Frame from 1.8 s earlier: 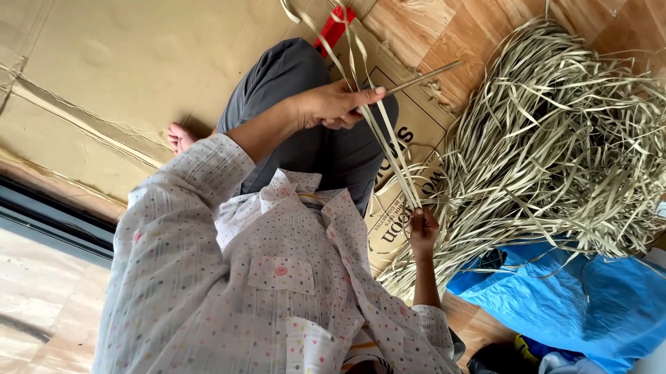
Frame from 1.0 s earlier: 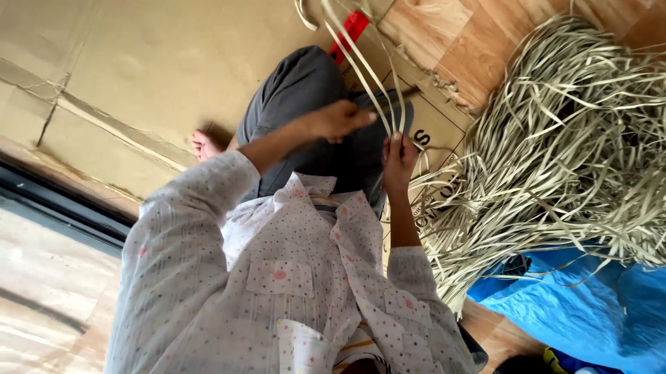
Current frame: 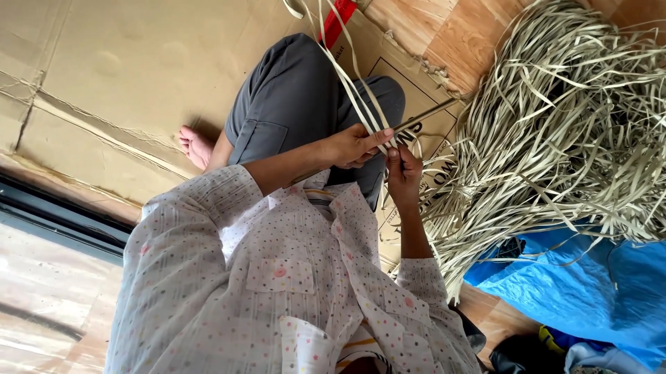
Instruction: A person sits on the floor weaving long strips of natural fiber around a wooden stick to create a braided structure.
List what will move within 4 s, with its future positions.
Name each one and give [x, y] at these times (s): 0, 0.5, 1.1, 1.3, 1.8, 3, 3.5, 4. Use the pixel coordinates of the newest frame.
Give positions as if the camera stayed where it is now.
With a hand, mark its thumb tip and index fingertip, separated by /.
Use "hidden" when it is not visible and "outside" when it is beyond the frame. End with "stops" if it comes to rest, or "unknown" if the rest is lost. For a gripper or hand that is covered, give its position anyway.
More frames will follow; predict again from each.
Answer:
flat wooden stick: [387, 132] [392, 128] [390, 112] [387, 105] [374, 74] [372, 132] [381, 138] [383, 147]
small bunch of pale fiber strips: [373, 116] [382, 119] [385, 126] [386, 127] [385, 125] [365, 118] [369, 118] [371, 131]
left hand: [390, 130]/[361, 157] [393, 125]/[363, 154] [389, 108]/[361, 136] [391, 102]/[359, 127] [379, 74]/[354, 96] [375, 135]/[366, 150] [388, 148]/[372, 162] [384, 143]/[358, 169]
right hand: [394, 148]/[386, 164] [404, 166]/[395, 182] [416, 187]/[407, 200] [417, 192]/[408, 205] [416, 211]/[409, 220] [371, 143]/[368, 160] [381, 149]/[375, 169] [403, 180]/[396, 195]

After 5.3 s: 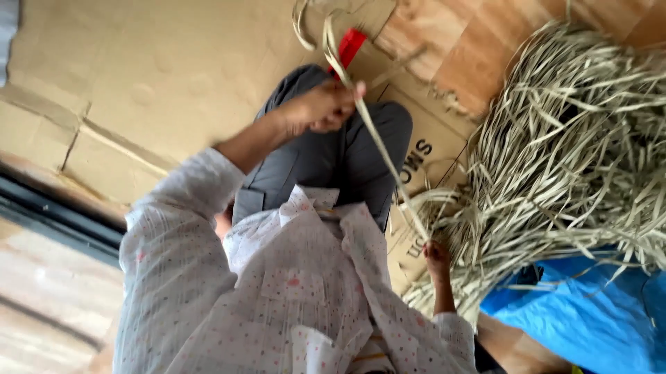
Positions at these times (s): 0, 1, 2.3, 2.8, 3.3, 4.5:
flat wooden stick: [359, 90] [397, 132] [387, 130] [387, 142] [383, 153] [356, 155]
small bunch of pale fiber strips: [380, 145] [393, 124] [383, 127] [367, 134] [380, 163] [372, 118]
left hand: [365, 88]/[342, 114] [402, 147]/[379, 160] [389, 148]/[363, 155] [387, 149]/[365, 176] [382, 154]/[352, 185] [373, 143]/[360, 160]
right hand: [426, 240]/[422, 252] [404, 145]/[391, 154] [390, 146]/[377, 155] [385, 152]/[377, 167] [417, 164]/[406, 176] [393, 145]/[383, 160]

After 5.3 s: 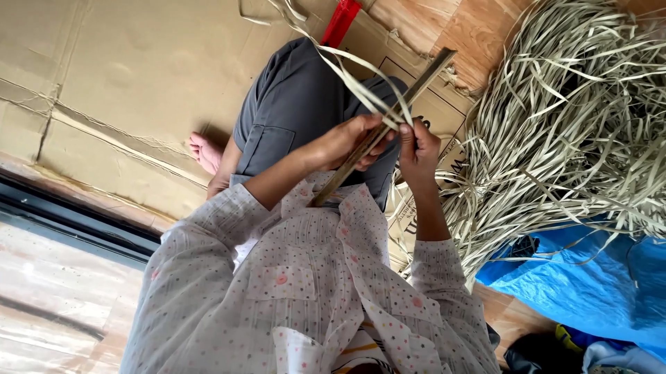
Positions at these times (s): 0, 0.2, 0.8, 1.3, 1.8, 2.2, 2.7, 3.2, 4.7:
flat wooden stick: [383, 127] [388, 117] [398, 112] [398, 125] [405, 146] [403, 136] [349, 146] [395, 121] [389, 120]
small bunch of pale fiber strips: [383, 106] [396, 98] [384, 106] [374, 116] [370, 131] [376, 136] [426, 117] [378, 111] [375, 134]
left hand: [378, 117]/[386, 139] [378, 131]/[388, 110] [393, 125]/[377, 146] [397, 141]/[368, 159] [398, 153]/[364, 182] [389, 144]/[363, 183] [364, 128]/[356, 144] [396, 130]/[386, 146] [381, 129]/[362, 166]
right hand: [403, 121]/[394, 135] [415, 120]/[403, 133] [397, 129]/[390, 142] [392, 141]/[388, 160] [404, 151]/[400, 167] [432, 139]/[418, 148] [438, 131]/[422, 151] [405, 133]/[392, 151] [435, 142]/[423, 150]

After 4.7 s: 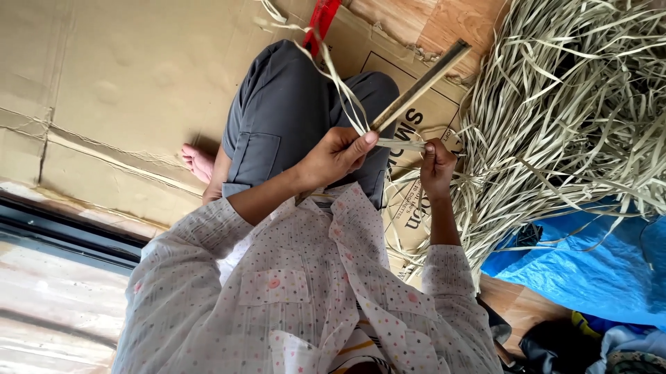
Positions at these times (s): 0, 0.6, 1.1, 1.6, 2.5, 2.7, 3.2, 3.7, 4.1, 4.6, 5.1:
flat wooden stick: [381, 123] [388, 112] [389, 128] [371, 122] [336, 116] [301, 109] [235, 35] outside [382, 104] [406, 110] [398, 118]
small bunch of pale fiber strips: [369, 135] [370, 110] [370, 119] [378, 133] [375, 125] [374, 109] [357, 92] [428, 90] [407, 90] [385, 102] [388, 117]
left hand: [373, 132]/[355, 170] [389, 130]/[365, 151] [384, 140]/[362, 164] [367, 126]/[348, 158] [337, 94]/[324, 134] [310, 67]/[303, 111] [229, 4]/[230, 49] outside [391, 117]/[368, 132] [403, 124]/[384, 148] [393, 121]/[372, 156]
right hand: [431, 141]/[420, 149] [384, 133]/[380, 130] [395, 138]/[392, 146] [430, 140]/[425, 147] [446, 152]/[442, 156] [455, 155]/[452, 157] [460, 155]/[460, 154] [464, 155]/[459, 159] [421, 107]/[411, 114] [406, 123]/[398, 139] [422, 133]/[412, 144]

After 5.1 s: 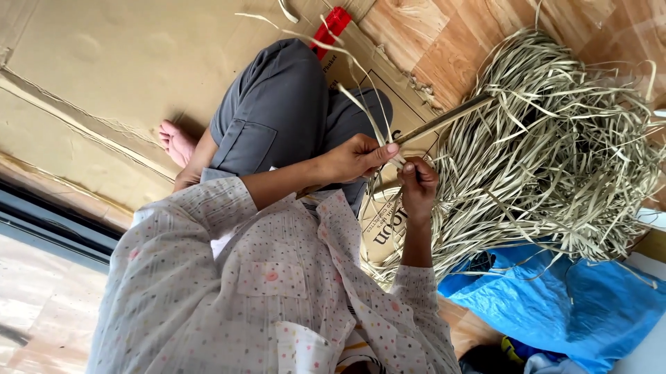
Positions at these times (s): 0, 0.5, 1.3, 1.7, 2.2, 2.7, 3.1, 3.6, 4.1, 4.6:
flat wooden stick: [398, 142] [387, 131] [365, 116] [382, 132] [378, 154] [369, 140] [345, 140] [389, 129] [392, 136] [352, 109]
small bunch of pale fiber strips: [385, 140] [384, 138] [375, 141] [368, 128] [369, 152] [389, 157] [455, 126] [377, 121] [392, 148] [445, 136]
left hand: [393, 145]/[367, 173] [386, 133]/[357, 160] [360, 118]/[333, 148] [380, 147]/[357, 162] [375, 161]/[351, 183] [367, 135]/[342, 166] [354, 135]/[331, 155] [391, 138]/[369, 156] [384, 141]/[364, 165] [342, 106]/[343, 133]
right hand: [411, 160]/[400, 168] [414, 176]/[406, 189] [415, 183]/[411, 187] [376, 152]/[371, 145] [388, 166]/[383, 167] [418, 171]/[415, 172] [443, 140]/[434, 141] [387, 143]/[379, 149] [411, 150]/[404, 153] [443, 154]/[437, 154]

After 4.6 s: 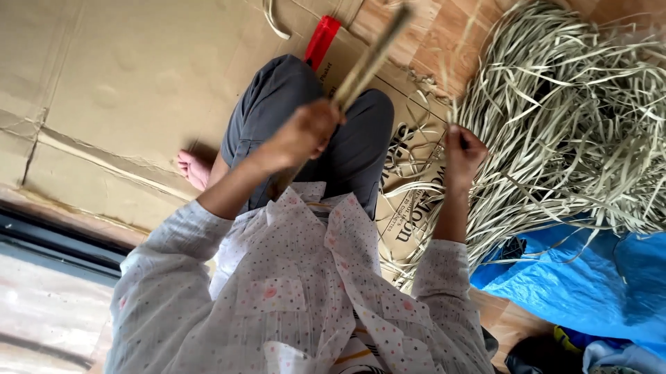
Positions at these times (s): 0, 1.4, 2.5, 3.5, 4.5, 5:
flat wooden stick: [339, 102] [380, 99] [274, 21] [411, 115] [403, 131] [385, 117]
small bunch of pale fiber strips: [453, 109] [384, 126] [358, 79] [385, 109] [391, 158] [395, 144]
left hand: [327, 100]/[335, 128] [357, 113]/[330, 148] [288, 14]/[286, 30] [396, 125]/[383, 150] [372, 140]/[354, 178] [355, 124]/[345, 158]
right hand: [454, 129]/[447, 130] [428, 127]/[422, 132] [418, 137]/[411, 135] [396, 130]/[394, 154] [425, 162]/[420, 170] [449, 158]/[443, 167]

